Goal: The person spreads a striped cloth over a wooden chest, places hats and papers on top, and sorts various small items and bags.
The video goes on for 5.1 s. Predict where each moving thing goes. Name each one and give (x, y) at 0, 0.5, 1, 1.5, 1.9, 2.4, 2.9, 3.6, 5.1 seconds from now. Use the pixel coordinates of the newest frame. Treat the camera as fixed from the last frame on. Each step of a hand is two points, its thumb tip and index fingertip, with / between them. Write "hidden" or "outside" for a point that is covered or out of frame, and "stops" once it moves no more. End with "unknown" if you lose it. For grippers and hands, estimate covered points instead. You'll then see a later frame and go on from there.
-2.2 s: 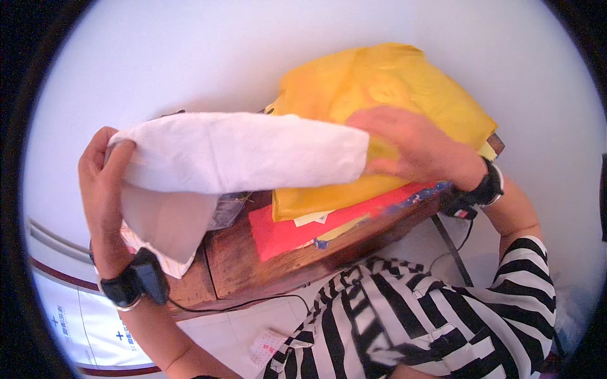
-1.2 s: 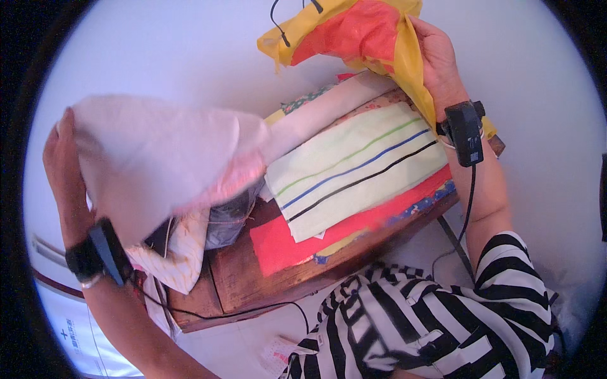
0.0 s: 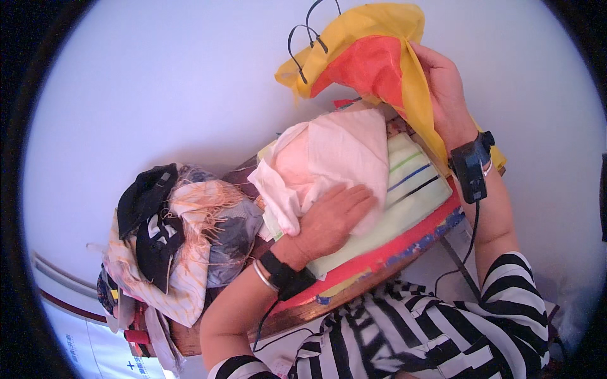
pale pink cloth: (324, 163) (311, 179) (267, 238) (260, 233) stops
yellow bag with black handles: (372, 59) (332, 67) (345, 148) (358, 152) stops
plain black cap: (144, 194) (144, 194) (144, 194) (144, 194) (144, 194) (144, 194) (144, 194) (139, 199) (48, 233)
black cap with white lining: (158, 246) (158, 246) (158, 246) (158, 246) (158, 246) (158, 246) (156, 247) (152, 249) (91, 298)
left hand: (351, 219)/(372, 197) (340, 229)/(355, 211) (330, 265)/(326, 256) (270, 253)/(278, 225) (289, 242)/(287, 236) (247, 264)/(233, 241) (171, 279)/(163, 263) (171, 283)/(160, 270) (70, 325)/(65, 309)
right hand: (416, 42)/(384, 35) (350, 51)/(324, 53) (314, 202)/(292, 184) (321, 239)/(298, 221) (349, 243)/(326, 216) (339, 207)/(317, 182) (192, 220)/(165, 210) (163, 187)/(155, 181) (192, 180)/(209, 182)

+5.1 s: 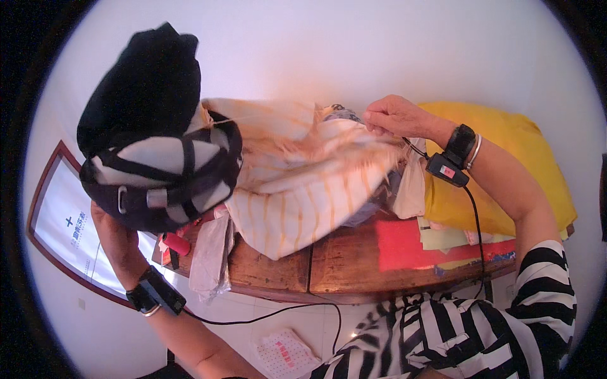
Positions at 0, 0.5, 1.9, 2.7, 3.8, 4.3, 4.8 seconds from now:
orange-striped fringed cloth: (303, 180) (298, 170) (400, 130) (431, 182) (428, 77) (470, 102) (467, 119)
plain black cap: (144, 87) (99, 144) (197, 177) (264, 205) (280, 210) stops
black cap with white lining: (163, 175) (121, 202) (225, 223) (292, 253) (310, 245) stops
left hand: (112, 189)/(116, 170) (95, 228)/(98, 209) (197, 244)/(184, 228) (262, 275)/(245, 242) outside (332, 35)/(326, 44) unknown
right hand: (367, 117)/(376, 127) (427, 63)/(433, 75) unknown

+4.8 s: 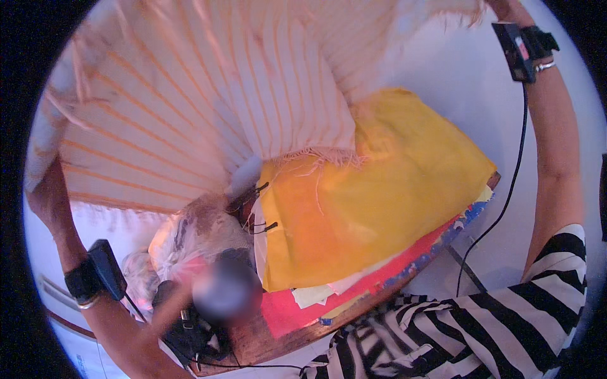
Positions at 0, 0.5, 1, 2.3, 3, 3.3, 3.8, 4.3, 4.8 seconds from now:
orange-striped fringed cloth: (295, 150) (296, 194) (214, 140) (228, 148) (182, 149) (176, 153) (263, 189) (244, 198) (262, 180)

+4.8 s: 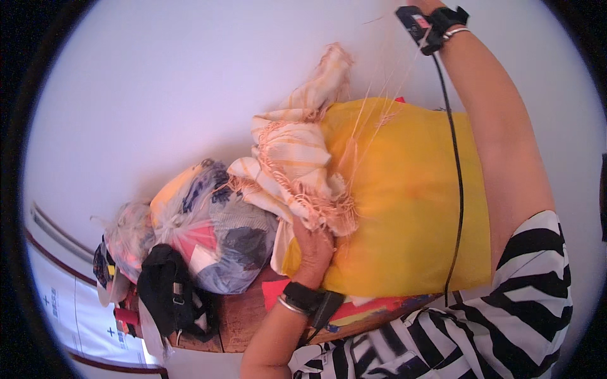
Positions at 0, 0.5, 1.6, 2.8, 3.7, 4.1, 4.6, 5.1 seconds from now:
orange-striped fringed cloth: (294, 161) (298, 156) (298, 96) (397, 226) (395, 209) (398, 215) (402, 208) (390, 215)
left hand: (318, 209)/(313, 197) (289, 209)/(289, 197) (169, 89)/(173, 83) (263, 347)/(270, 335) (317, 220)/(305, 195) (321, 231)/(308, 201) (307, 230)/(293, 203) (285, 228)/(282, 228)
right hand: outside (483, 48)/(482, 50) (375, 40)/(368, 38) (560, 188)/(562, 189) (471, 128)/(472, 135) (472, 140)/(474, 148) (510, 124)/(511, 129) (503, 136)/(504, 140)

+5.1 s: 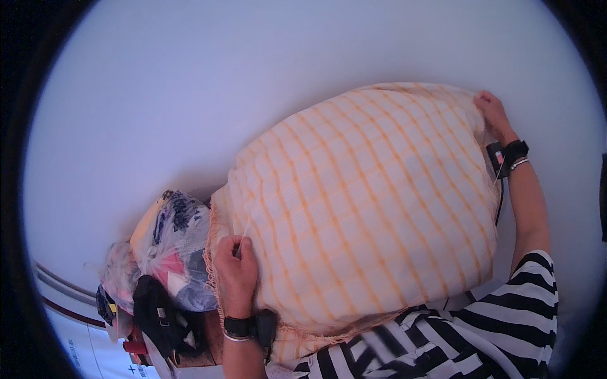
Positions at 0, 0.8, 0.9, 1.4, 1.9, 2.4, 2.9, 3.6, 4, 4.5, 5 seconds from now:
orange-striped fringed cloth: (360, 208) (344, 213) (344, 211) (340, 221) (338, 217) (363, 218) stops
plain black cap: (159, 316) (159, 316) (159, 316) (159, 316) (159, 316) (159, 316) (159, 316) (159, 316) (137, 338) (70, 272) (340, 138)
black cap with white lining: (190, 339) (190, 339) (190, 339) (190, 339) (190, 339) (190, 339) (190, 339) (190, 339) (196, 338) (139, 305) (406, 187)
left hand: (246, 242)/(244, 242) (302, 227)/(283, 197) (303, 226)/(283, 195) (300, 227)/(280, 197) (266, 222)/(242, 207) (260, 219)/(240, 211) (284, 264)/(274, 238) (160, 361)/(149, 350) (180, 349)/(170, 338) (118, 331)/(100, 316) (351, 194)/(354, 177)
right hand: (475, 103)/(476, 108) (391, 87)/(395, 91) (394, 98)/(396, 100) (427, 79)/(427, 79) (406, 63)/(408, 45) (400, 63)/(393, 56) (412, 247)/(395, 224) (405, 243)/(387, 219) (400, 240)/(385, 217) (396, 251)/(385, 228) (392, 259)/(388, 239)

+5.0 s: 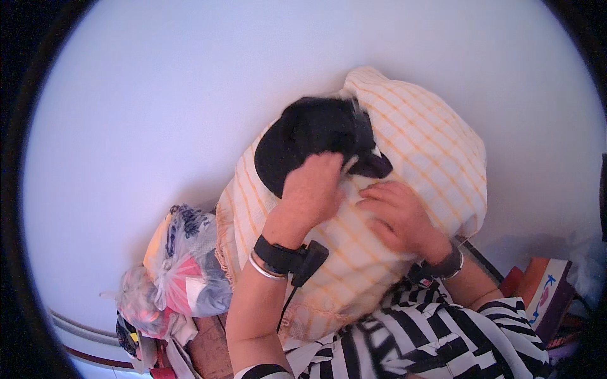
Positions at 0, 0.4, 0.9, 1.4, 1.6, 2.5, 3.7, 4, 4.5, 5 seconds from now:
plain black cap: (313, 137) (313, 134) (311, 135) (311, 132) (310, 132) (339, 126) (344, 128) (312, 100) (284, 104) (242, 115)
black cap with white lining: (372, 163) (374, 165) (371, 163) (368, 162) (360, 164) (399, 127) (383, 149) (366, 144) (357, 133) (385, 54)
left hand: (327, 176)/(326, 163) (311, 199)/(312, 166) (311, 208)/(313, 174) (307, 204)/(313, 173) (310, 200)/(309, 169) (321, 187)/(334, 162) (294, 153)/(300, 159) (254, 134)/(262, 134) (235, 147)/(242, 142) (200, 173)/(206, 164)
right hand: (373, 224)/(365, 207) (375, 224)/(368, 206) (377, 221)/(369, 205) (378, 172)/(378, 153) (375, 171)/(373, 160) (428, 143)/(411, 125) (425, 147)/(415, 134) (406, 145)/(402, 148) (380, 138)/(373, 149) (422, 51)/(422, 48)

